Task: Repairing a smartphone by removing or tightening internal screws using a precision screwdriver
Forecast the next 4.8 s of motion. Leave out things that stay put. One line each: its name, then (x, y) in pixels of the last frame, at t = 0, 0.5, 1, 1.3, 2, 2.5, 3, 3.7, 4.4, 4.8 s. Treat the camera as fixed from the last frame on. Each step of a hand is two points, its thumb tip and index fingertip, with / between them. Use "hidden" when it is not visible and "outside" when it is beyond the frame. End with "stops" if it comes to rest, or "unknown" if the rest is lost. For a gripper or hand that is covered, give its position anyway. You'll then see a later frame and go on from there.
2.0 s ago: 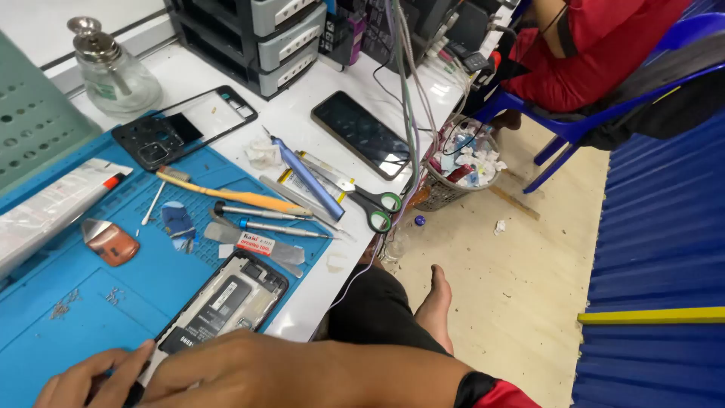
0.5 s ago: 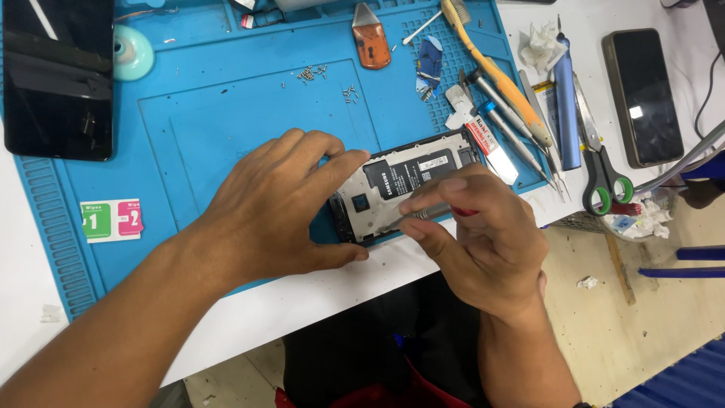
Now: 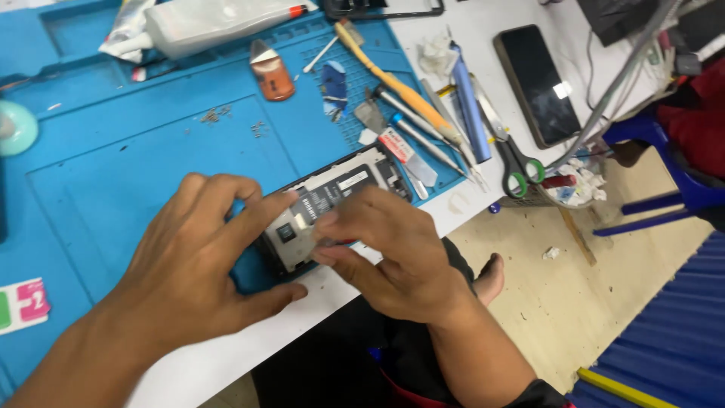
silver precision screwdriver with red cap: (331, 244) (341, 248) (351, 252) (357, 255) (400, 196) (380, 209) (384, 202) (374, 195) (368, 216) (349, 227)
left hand: (304, 290)/(293, 197) (254, 252)/(250, 275) (285, 241)/(288, 267) (300, 256)/(306, 257) (303, 254)/(304, 259) (311, 249)/(307, 241) (274, 221)/(275, 215) (256, 133)/(264, 128) (250, 189)/(234, 194) (257, 195)/(225, 220)
right hand: (322, 249)/(323, 233) (326, 269)/(306, 247) (322, 272)/(316, 233) (343, 268)/(371, 235) (387, 208)/(454, 154) (366, 225)/(429, 166) (364, 217)/(425, 161) (357, 207)/(413, 148) (351, 231)/(403, 171) (336, 232)/(383, 177)

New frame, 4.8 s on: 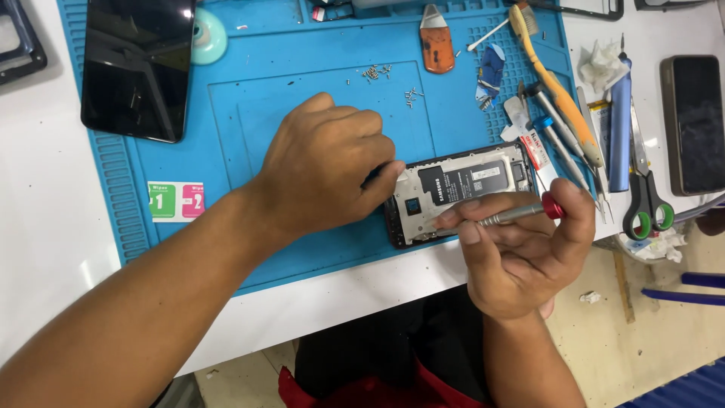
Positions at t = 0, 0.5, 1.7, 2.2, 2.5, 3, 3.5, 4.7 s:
silver precision screwdriver with red cap: (494, 220) (483, 235) (458, 237) (443, 252) (450, 245) (459, 235) (466, 235) (465, 252)
left hand: (399, 161)/(363, 177) (395, 159)/(359, 177) (396, 162)/(361, 176) (393, 162)/(362, 175) (395, 159)/(360, 176) (396, 158)/(360, 174) (403, 210)/(374, 171) (457, 257)/(435, 251)
right hand: (469, 220)/(563, 182) (459, 239)/(545, 215) (434, 251)/(501, 224) (412, 273)/(467, 260) (419, 245)/(460, 241) (441, 238)/(493, 224) (443, 256)/(502, 221) (574, 232)/(557, 189)

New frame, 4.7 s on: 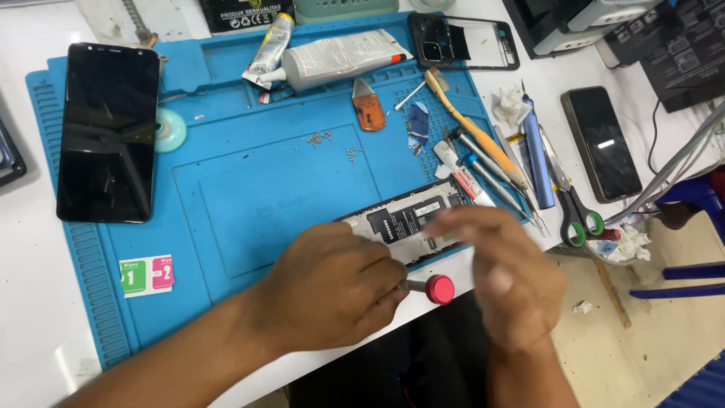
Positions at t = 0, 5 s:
silver precision screwdriver with red cap: (412, 286) (410, 347)
left hand: (404, 291)/(388, 288) (387, 323)/(383, 337)

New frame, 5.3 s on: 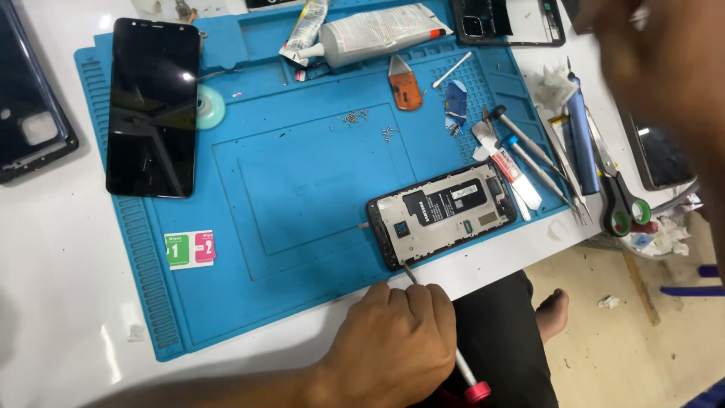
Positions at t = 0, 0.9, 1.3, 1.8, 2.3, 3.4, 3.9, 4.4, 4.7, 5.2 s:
left hand: (430, 314)/(423, 325) (438, 315)/(426, 306) (437, 317)/(427, 319) stops

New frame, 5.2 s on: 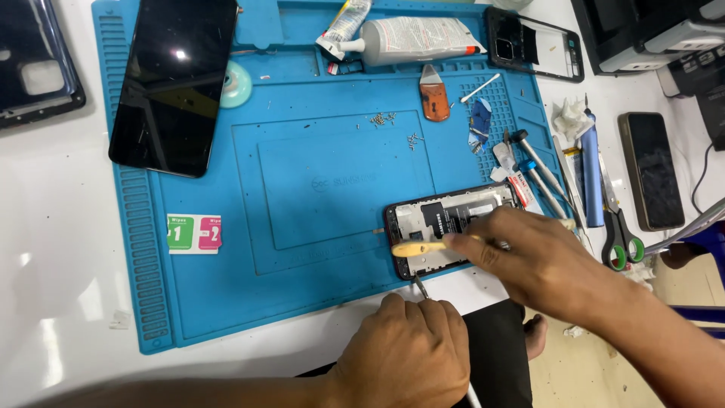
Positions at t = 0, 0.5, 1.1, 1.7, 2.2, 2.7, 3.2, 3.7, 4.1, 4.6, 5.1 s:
silver precision screwdriver with red cap: (452, 354) (451, 351) (451, 348) (452, 354) (446, 349) (455, 311) (464, 272) (477, 265) (467, 284) (468, 279) hidden
orange and yellow toothbrush: (484, 239) (493, 220) (500, 214) (533, 192) hidden hidden hidden hidden hidden hidden hidden
left hand: (443, 329)/(430, 326) (447, 330)/(430, 328) (443, 329)/(427, 330) (443, 328)/(426, 330) (439, 325)/(423, 321) (446, 304)/(430, 309) (464, 287)/(442, 275) (428, 212)/(424, 226) (428, 212)/(425, 225) (429, 219)/(422, 230) (423, 266)/(430, 266)
right hand: (493, 235)/(452, 228) (508, 227)/(457, 222) (528, 219)/(465, 212) (539, 198)/(513, 188) unknown

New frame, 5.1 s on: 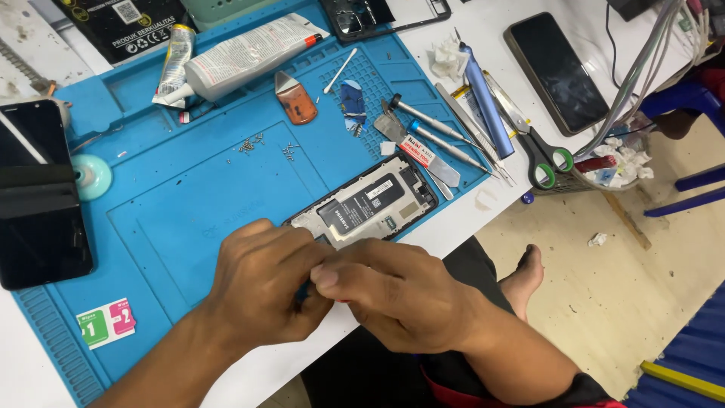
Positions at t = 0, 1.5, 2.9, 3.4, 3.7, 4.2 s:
silver precision screwdriver with red cap: hidden hidden (382, 240) (437, 185) (444, 179) (438, 186)
left hand: (317, 270)/(325, 267) (319, 283)/(299, 281) (322, 274)/(324, 277) (319, 268)/(311, 281) (301, 237)/(289, 244) (288, 150)/(286, 151)
right hand: (351, 284)/(331, 275) (342, 263)/(308, 245) (378, 253)/(421, 199) (435, 191)/(498, 136) (446, 184)/(508, 132) (439, 187)/(497, 137)

